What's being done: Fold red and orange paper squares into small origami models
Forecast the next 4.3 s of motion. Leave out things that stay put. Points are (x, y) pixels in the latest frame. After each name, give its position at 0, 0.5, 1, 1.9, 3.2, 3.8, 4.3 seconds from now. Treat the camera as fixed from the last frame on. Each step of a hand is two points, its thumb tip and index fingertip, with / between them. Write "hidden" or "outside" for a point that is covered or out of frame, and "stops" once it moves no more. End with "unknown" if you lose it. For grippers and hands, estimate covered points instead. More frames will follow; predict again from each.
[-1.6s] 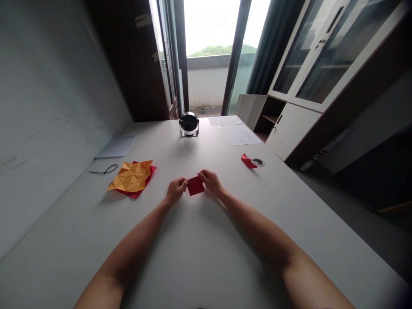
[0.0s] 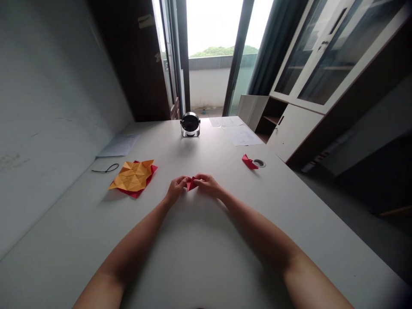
right hand: (195, 181)/(193, 182) (196, 180)/(202, 182) (197, 177)/(201, 183) (197, 178)/(203, 184) (197, 178)/(197, 179) (194, 182)/(194, 180) (195, 183)/(196, 183)

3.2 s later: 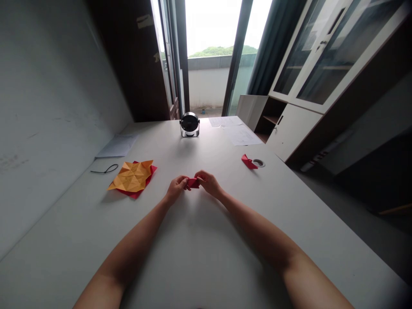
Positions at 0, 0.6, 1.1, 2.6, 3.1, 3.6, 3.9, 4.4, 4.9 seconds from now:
left hand: (188, 179)/(190, 180) (189, 182)/(189, 181) (190, 182)/(190, 182) (177, 173)/(177, 175) (184, 178)/(185, 179) (187, 180)/(188, 183) (188, 181)/(189, 182) (187, 179)/(187, 183) (190, 182)/(187, 189)
right hand: (196, 179)/(196, 179) (194, 182)/(193, 181) (195, 183)/(195, 183) (201, 180)/(200, 180) (194, 184)/(194, 181) (194, 182)/(195, 183) (193, 182)/(195, 184) (192, 187)/(193, 189) (191, 188)/(192, 190)

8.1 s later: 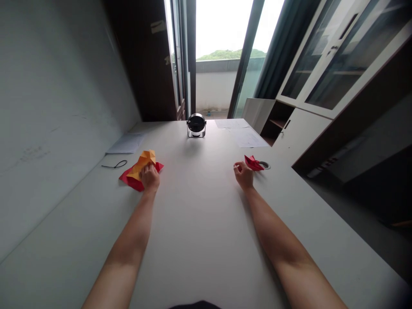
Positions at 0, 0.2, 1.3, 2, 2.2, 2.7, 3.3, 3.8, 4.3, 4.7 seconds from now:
orange origami paper: (143, 165) (170, 159) (196, 179) (196, 181) (195, 181) (196, 178) (195, 178) stops
left hand: (155, 169)/(156, 165) (176, 171)/(179, 165) (193, 187)/(192, 176) (189, 184)/(188, 175) (186, 181)/(187, 179) (184, 175)/(181, 168) (193, 185)/(191, 175) (192, 185)/(194, 176) (192, 184)/(189, 174) (184, 177)/(180, 169)
right hand: (236, 166)/(235, 166) (235, 166)/(234, 166) (202, 189)/(201, 177) (200, 186)/(200, 172) (203, 183)/(202, 176) (210, 175)/(209, 168) (197, 188)/(195, 177) (203, 181)/(201, 173) (203, 181)/(201, 172) (202, 182)/(198, 176)

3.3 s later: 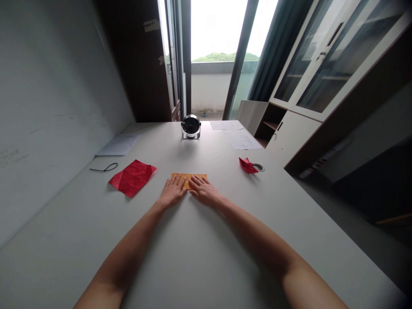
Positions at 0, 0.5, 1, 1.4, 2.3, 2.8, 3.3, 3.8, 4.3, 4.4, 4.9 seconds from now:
orange origami paper: (189, 181) (190, 180) (188, 180) (187, 180) (192, 184) (190, 184) (192, 182) (196, 186) (196, 188) (194, 184) (190, 185)
left hand: (186, 188)/(185, 178) (186, 188)/(188, 178) (186, 187)/(183, 177) (178, 180)/(173, 171) (191, 194)/(194, 182) (190, 191)/(188, 179) (183, 186)/(185, 178) (185, 190)/(189, 175) (190, 187)/(189, 186) (188, 183)/(187, 182) (188, 181)/(191, 178)
right hand: (190, 191)/(189, 180) (197, 184)/(196, 175) (197, 184)/(196, 174) (196, 185)/(192, 178) (196, 184)/(193, 176) (194, 187)/(192, 177) (200, 184)/(199, 172) (205, 179)/(199, 175) (204, 177)/(201, 173) (205, 175)/(203, 170) (201, 178)/(197, 178)

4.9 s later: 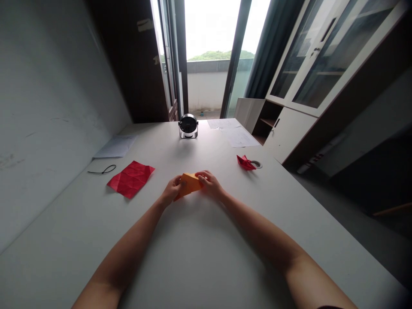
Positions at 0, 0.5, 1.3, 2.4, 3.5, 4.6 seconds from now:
orange origami paper: (189, 185) (187, 188) (189, 195) (185, 186) (186, 185) (194, 188)
left hand: (187, 181)/(189, 177) (187, 182)/(189, 183) (189, 184)/(187, 191) (178, 176)/(177, 185) (180, 176)/(181, 180) (185, 179)/(186, 185)
right hand: (200, 177)/(196, 177) (197, 183)/(195, 185) (193, 188)/(195, 192) (199, 178)/(200, 184) (195, 183)/(192, 184) (197, 184)/(196, 181)

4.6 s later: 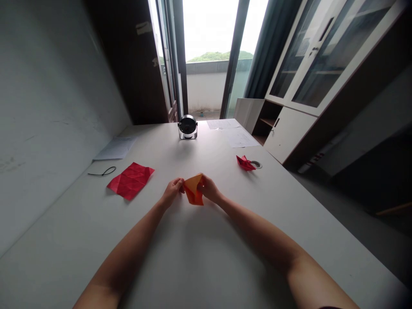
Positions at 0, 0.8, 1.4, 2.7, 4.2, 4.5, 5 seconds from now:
left hand: (184, 180)/(185, 186) (183, 180)/(183, 183) (185, 182)/(186, 181) (190, 192)/(187, 180) (188, 191)/(188, 181) (184, 187)/(188, 186) (182, 187)/(186, 179)

